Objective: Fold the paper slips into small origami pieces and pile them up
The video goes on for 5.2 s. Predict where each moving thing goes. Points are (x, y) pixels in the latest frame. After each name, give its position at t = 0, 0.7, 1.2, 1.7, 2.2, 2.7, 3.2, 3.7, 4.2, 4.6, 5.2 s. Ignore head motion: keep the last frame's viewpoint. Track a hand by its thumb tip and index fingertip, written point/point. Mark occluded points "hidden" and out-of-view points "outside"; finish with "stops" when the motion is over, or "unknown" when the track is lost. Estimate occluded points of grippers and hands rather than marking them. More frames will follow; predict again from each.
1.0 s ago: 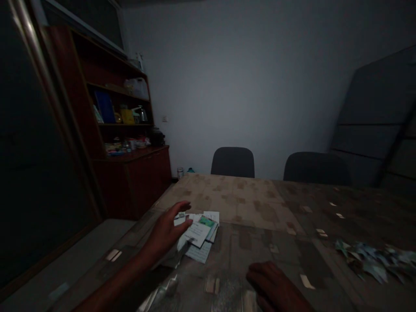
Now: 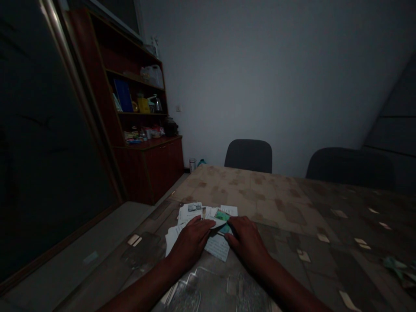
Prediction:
green and dark patterned paper slip: (222, 217) (221, 220) (222, 221) (221, 226) (220, 226) (221, 224) (221, 226) (225, 238) (229, 240) (229, 238) (230, 242)
left hand: (210, 231)/(218, 225) (206, 227)/(214, 218) (205, 228)/(214, 220) (209, 233)/(218, 225) (205, 233)/(218, 221) (207, 232)/(218, 221) (206, 233)/(217, 223) (211, 235)/(218, 222) (221, 234)/(220, 223) (223, 235)/(234, 236) (220, 236)/(230, 236)
right hand: (228, 235)/(224, 226) (225, 236)/(225, 232) (228, 227)/(228, 235) (227, 236)/(223, 237) (226, 236)/(223, 229) (226, 230)/(224, 232) (226, 230)/(227, 235) (236, 236)/(242, 246) (234, 252)/(235, 258) (235, 256)/(237, 261) (229, 259)/(230, 250)

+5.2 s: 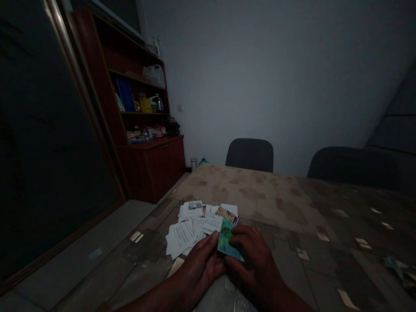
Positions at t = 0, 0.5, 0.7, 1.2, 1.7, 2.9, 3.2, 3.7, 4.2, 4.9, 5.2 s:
green and dark patterned paper slip: (229, 239) (228, 240) (228, 240) (232, 233) (243, 229) (261, 292) (262, 293) (263, 298) (262, 290) (259, 290) (270, 271)
white slip with lines of text: hidden hidden hidden (225, 247) (216, 227) (216, 228) (216, 228) (216, 228) hidden hidden hidden
plain cream paper slip: hidden hidden hidden hidden hidden hidden hidden hidden (244, 279) (240, 287) (225, 236)
left hand: (219, 233)/(229, 234) (220, 233)/(229, 235) (220, 233)/(229, 236) (221, 235)/(224, 227) (208, 222)/(212, 208) (245, 273)/(235, 281) (250, 297)/(242, 280) (253, 295)/(246, 281) (250, 285)/(254, 275) (243, 288)/(244, 281) (212, 227)/(217, 228)
right hand: (228, 256)/(229, 248) (230, 254)/(229, 246) (231, 254)/(230, 243) (241, 237)/(236, 238) (251, 222)/(251, 230) (276, 268)/(272, 284) (269, 265)/(264, 283) (268, 268)/(255, 291) (270, 263)/(254, 290) (264, 266)/(256, 265) (276, 248)/(269, 248)

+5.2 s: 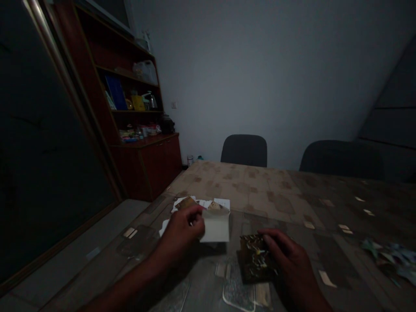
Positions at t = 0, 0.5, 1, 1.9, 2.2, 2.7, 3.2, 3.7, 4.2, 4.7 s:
green and dark patterned paper slip: (256, 257) (250, 269) (249, 273) (250, 274) (250, 274) (249, 275) (249, 276) (248, 277) (250, 252) (258, 299)
plain cream paper slip: (215, 227) (191, 205) (192, 208) (195, 207) hidden hidden hidden (207, 213) (203, 214) (202, 214)
left hand: (202, 220)/(207, 221) (187, 200)/(183, 202) (187, 203)/(185, 200) (194, 209)/(193, 206) (196, 212)/(196, 207) (197, 210)/(195, 208) (197, 206)/(196, 202) (206, 224)/(207, 217) (189, 220)/(196, 212) outside
right hand: (262, 236)/(257, 237) (253, 244)/(248, 248) (253, 246)/(248, 251) (252, 246)/(248, 251) (253, 246)/(248, 252) (252, 247)/(247, 252) (252, 248)/(247, 255) (252, 248)/(246, 254) (259, 246)/(255, 248) outside

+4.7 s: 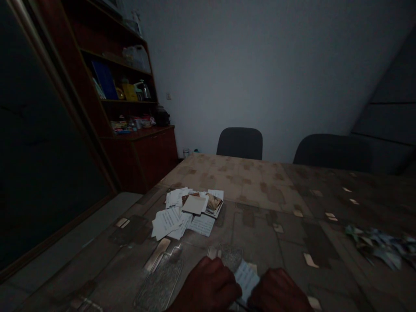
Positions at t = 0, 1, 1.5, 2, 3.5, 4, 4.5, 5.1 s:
green and dark patterned paper slip: (246, 281) (248, 274) (251, 278) (248, 281) (248, 276) (248, 275) stops
left hand: (242, 294)/(235, 294) (229, 271)/(230, 257) (230, 271)/(237, 272) (235, 284)/(235, 278) unknown
right hand: (252, 298)/(257, 308) (271, 287)/(266, 294) unknown

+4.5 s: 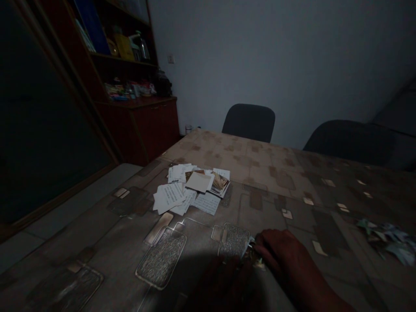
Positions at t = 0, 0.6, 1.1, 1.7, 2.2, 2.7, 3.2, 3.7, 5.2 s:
left hand: outside/(257, 292) outside/(259, 293) (252, 310)/(257, 287) (252, 299)/(256, 284) (246, 287)/(247, 283) (248, 274)/(250, 270) (250, 276)/(252, 270) (250, 275)/(251, 270) (246, 265)/(252, 263)
right hand: (254, 245)/(261, 255) (254, 247)/(259, 251) (253, 245)/(259, 250) (253, 241)/(260, 247) (252, 238)/(259, 248) (272, 288)/(259, 260) unknown

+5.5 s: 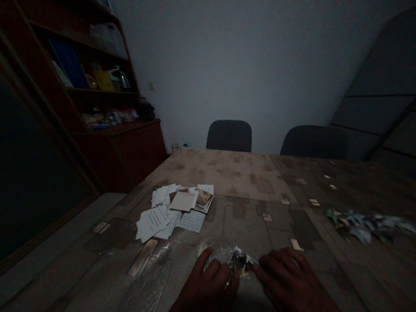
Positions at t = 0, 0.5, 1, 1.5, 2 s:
left hand: (232, 281)/(237, 275) (230, 277)/(235, 275) (230, 278)/(234, 276) (229, 274)/(234, 276) (228, 273)/(232, 275)
right hand: (264, 278)/(252, 268) (258, 267)/(260, 273) (250, 264)/(246, 248) (262, 260)/(256, 238) (259, 255)/(253, 236)

